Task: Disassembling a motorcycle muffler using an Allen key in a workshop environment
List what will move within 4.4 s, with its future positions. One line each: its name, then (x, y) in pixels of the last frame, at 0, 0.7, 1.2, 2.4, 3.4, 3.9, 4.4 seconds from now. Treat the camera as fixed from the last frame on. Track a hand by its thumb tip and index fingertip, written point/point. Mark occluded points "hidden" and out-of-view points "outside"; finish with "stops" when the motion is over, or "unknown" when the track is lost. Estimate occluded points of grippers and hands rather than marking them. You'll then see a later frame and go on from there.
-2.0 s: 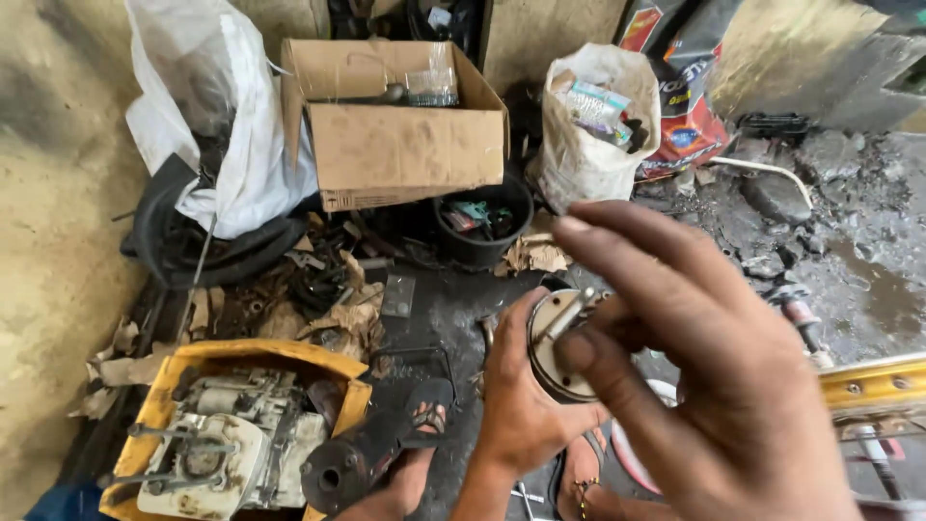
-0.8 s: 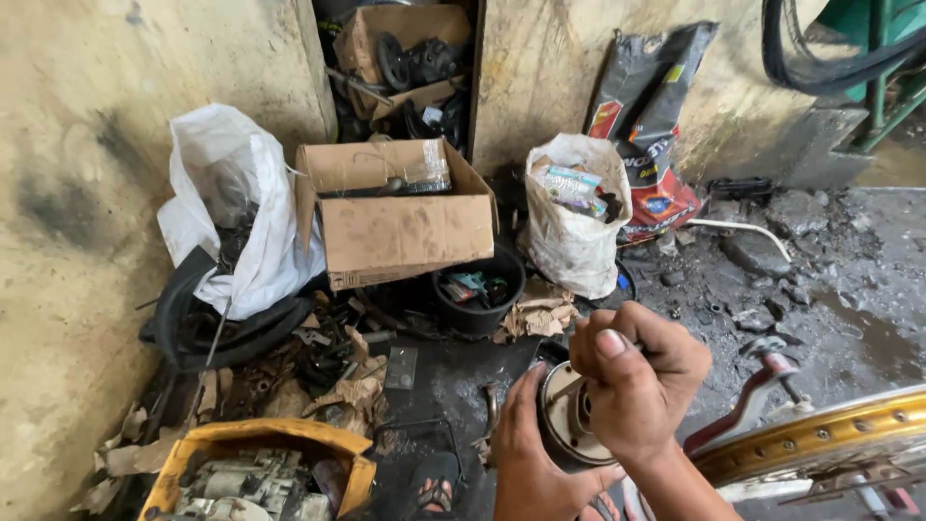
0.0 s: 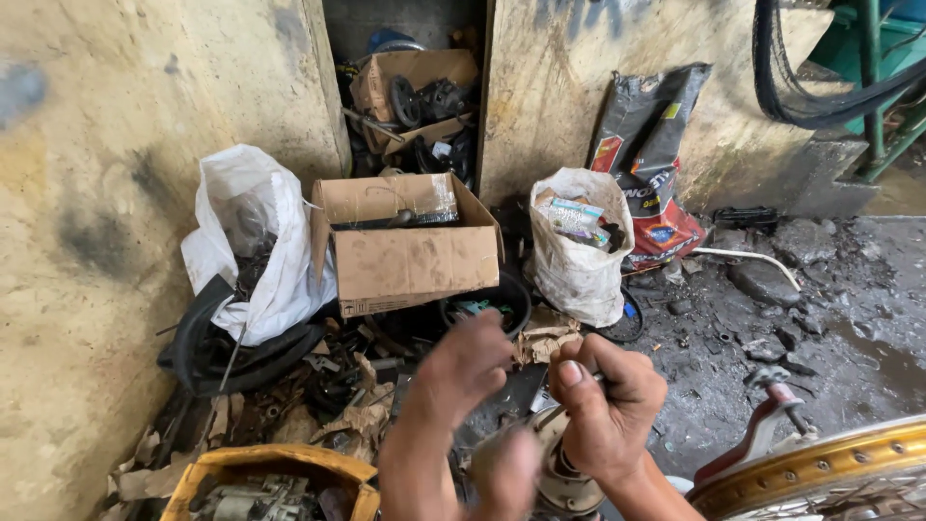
cylindrical metal motorcycle muffler: (553, 466) (556, 481) (561, 478) (586, 475) (551, 459) (552, 451) (581, 450)
L-shaped steel Allen key: (553, 417) (626, 418) (602, 451) (617, 452) (600, 442) stops
left hand: (522, 423)/(506, 341) (527, 284)/(492, 246) (622, 179)/(521, 72) (576, 469)/(589, 474) (620, 267)/(624, 207) (529, 290)/(521, 216) (591, 511)/(554, 405)
right hand: (569, 359)/(586, 397) (597, 396)/(624, 431) (617, 407)/(639, 441) (648, 398)/(672, 433) (603, 409)/(612, 434) (593, 403)/(585, 408) (626, 386)/(638, 423)

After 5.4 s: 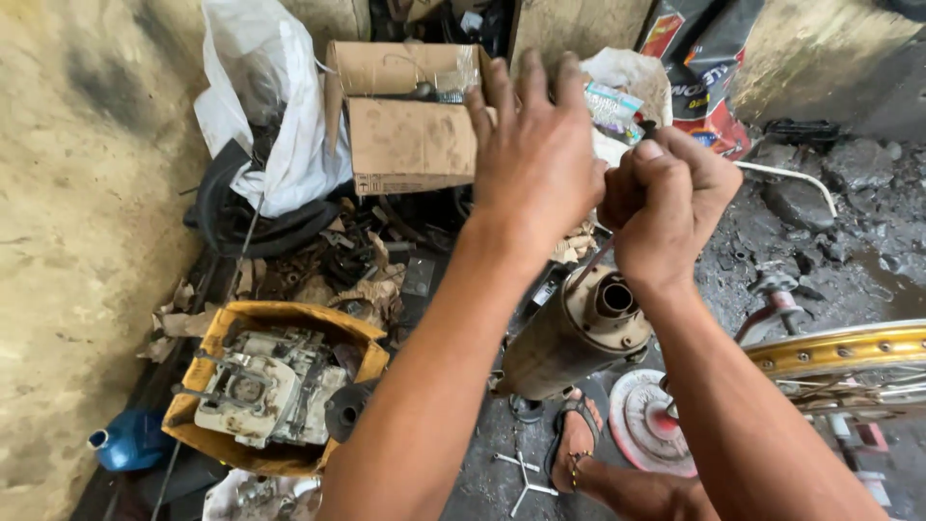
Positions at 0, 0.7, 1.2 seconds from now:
cylindrical metal motorcycle muffler: (579, 333) (596, 340) (607, 343)
L-shaped steel Allen key: (593, 265) (607, 268) (622, 267)
left hand: (599, 181)/(570, 58) (628, 99)/(598, 99) (634, 32)/outside
right hand: (646, 153)/(654, 198) (650, 155)/(650, 210) (655, 171)/(679, 213)

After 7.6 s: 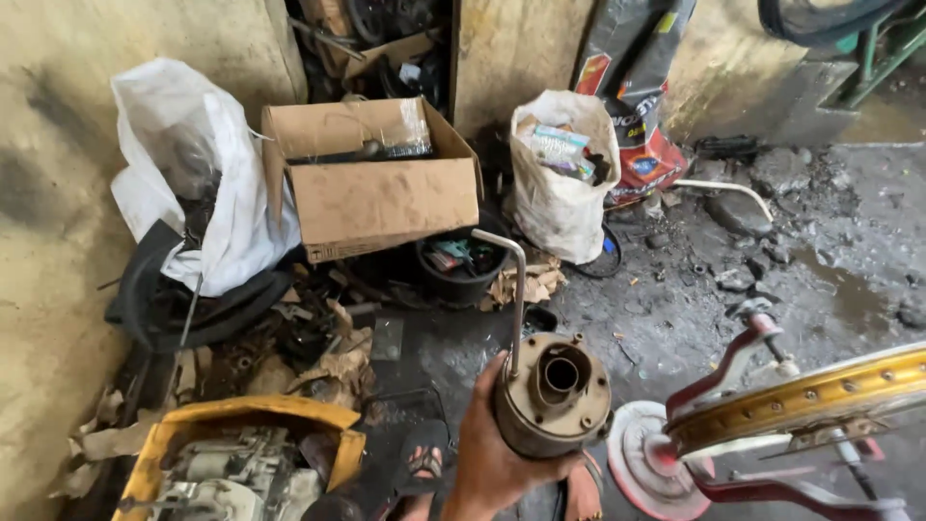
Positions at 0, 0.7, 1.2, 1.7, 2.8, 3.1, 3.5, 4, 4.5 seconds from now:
cylindrical metal motorcycle muffler: (551, 397) (567, 403) (575, 416) (555, 386) (555, 391) (568, 397) (569, 391) (559, 389) (556, 389)
L-shaped steel Allen key: (519, 289) (683, 327) (597, 299) (574, 312) (594, 310) (591, 291) (616, 271) (658, 380) (638, 386)
left hand: (576, 457)/(497, 358) (602, 467)/(522, 363) (600, 470)/(520, 364) (590, 453)/(509, 351) (590, 453)/(511, 353) (592, 457)/(512, 356) (591, 454)/(514, 351) (581, 452)/(503, 351) (582, 453)/(502, 351)

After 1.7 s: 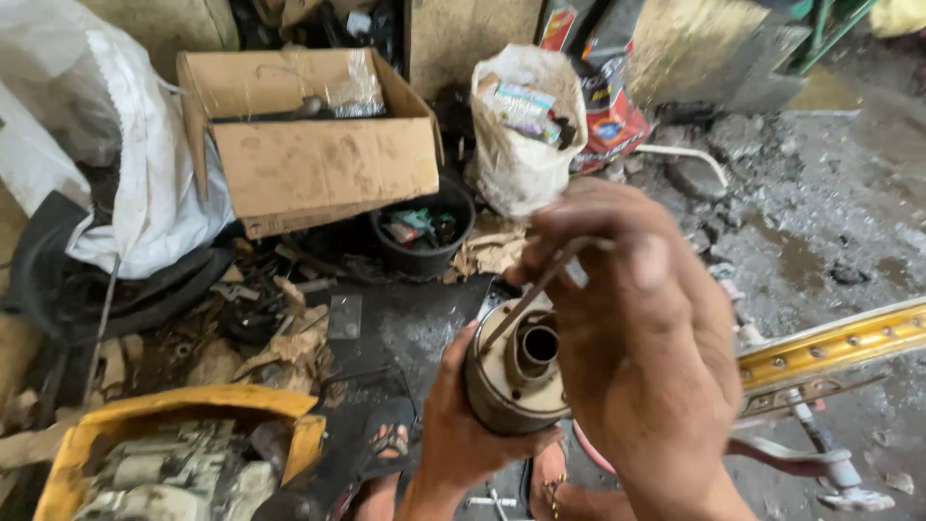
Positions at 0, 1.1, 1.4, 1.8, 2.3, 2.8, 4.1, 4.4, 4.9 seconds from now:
cylindrical metal motorcycle muffler: (518, 368) (518, 374) (532, 380) (533, 373) (522, 371) (520, 371) (485, 358) (487, 354) (499, 361)
L-shaped steel Allen key: (538, 287) (560, 283) (556, 263) (584, 240) (628, 357) (606, 364) (575, 345) (588, 331) (611, 307)
left hand: (555, 437)/(468, 332) (556, 438)/(470, 334) (558, 444)/(471, 337) (557, 440)/(474, 331) (547, 437)/(462, 331) (547, 438)/(461, 332) (522, 423)/(440, 319) (519, 422)/(440, 318) (528, 429)/(444, 325)
right hand: (639, 260)/(560, 233) (647, 247)/(580, 197) (555, 143)/(528, 150) (640, 113)/(568, 256) (791, 208)/(699, 305) (736, 234)/(651, 315) (670, 218)/(610, 300) (677, 314)/(616, 285) (681, 161)/(586, 219)

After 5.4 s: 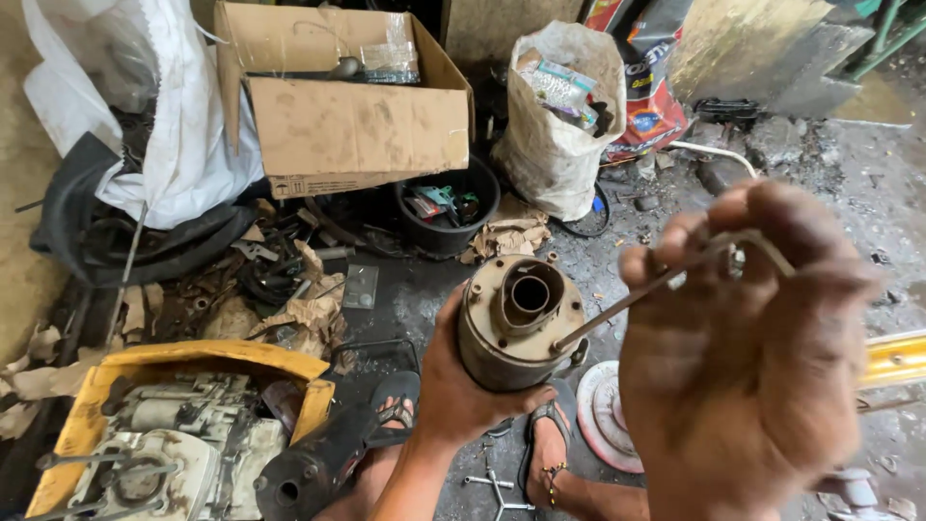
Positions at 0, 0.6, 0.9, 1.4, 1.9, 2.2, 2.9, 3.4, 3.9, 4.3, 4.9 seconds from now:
cylindrical metal motorcycle muffler: (518, 324) (522, 331) (530, 330) (534, 343) (533, 332) (534, 335) (531, 332) (519, 327) (523, 329) (522, 328) (512, 322)
L-shaped steel Allen key: (668, 278) (627, 311) (671, 275) (681, 269) (635, 326) (678, 280) (666, 273) (661, 260) (664, 267) (655, 284) (637, 226)
left hand: (547, 395)/(474, 283) (549, 406)/(484, 289) (555, 401)/(474, 291) (561, 407)/(476, 302) (560, 404)/(476, 296) (558, 404)/(477, 297) (555, 402)/(474, 295) (548, 396)/(469, 291) stops
right hand: (848, 281)/(765, 207) (841, 209)/(734, 277) (808, 247)/(760, 165) (747, 179)/(700, 173) (810, 275)/(755, 287) (828, 264)/(778, 182) (609, 307)/(662, 285) (626, 301)/(632, 261) (592, 308)/(654, 221) (597, 309)/(613, 273) (587, 277)/(603, 235)

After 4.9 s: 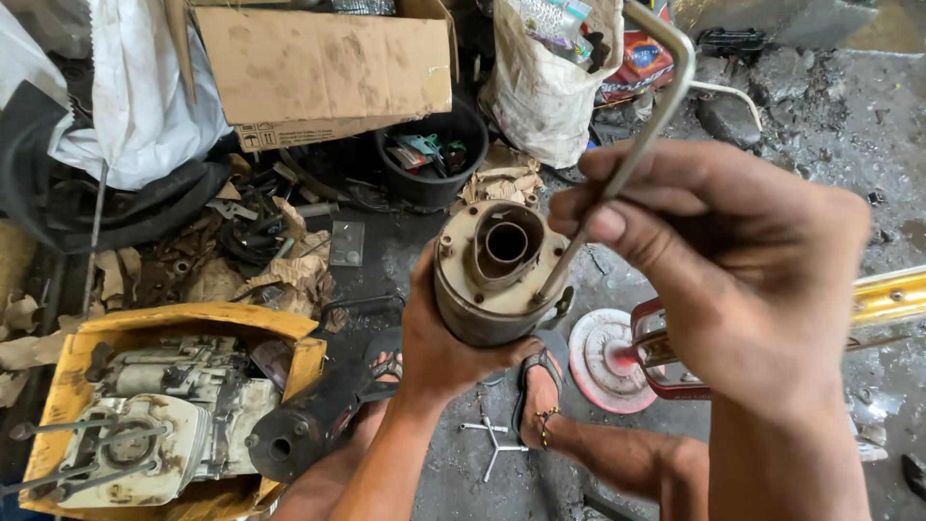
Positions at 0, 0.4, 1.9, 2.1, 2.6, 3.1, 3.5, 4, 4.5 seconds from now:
L-shaped steel Allen key: (637, 152) (634, 152) (635, 139) (646, 153) (650, 168) (551, 251) (529, 274) (548, 290) (558, 271)
right hand: (577, 216)/(596, 166) (554, 218)/(604, 210) (587, 205)/(586, 173) (552, 220)/(585, 184) (620, 193)/(630, 196) (517, 283)/(553, 278) (535, 298)/(526, 266) (525, 293)/(523, 264) (521, 290)/(557, 273)

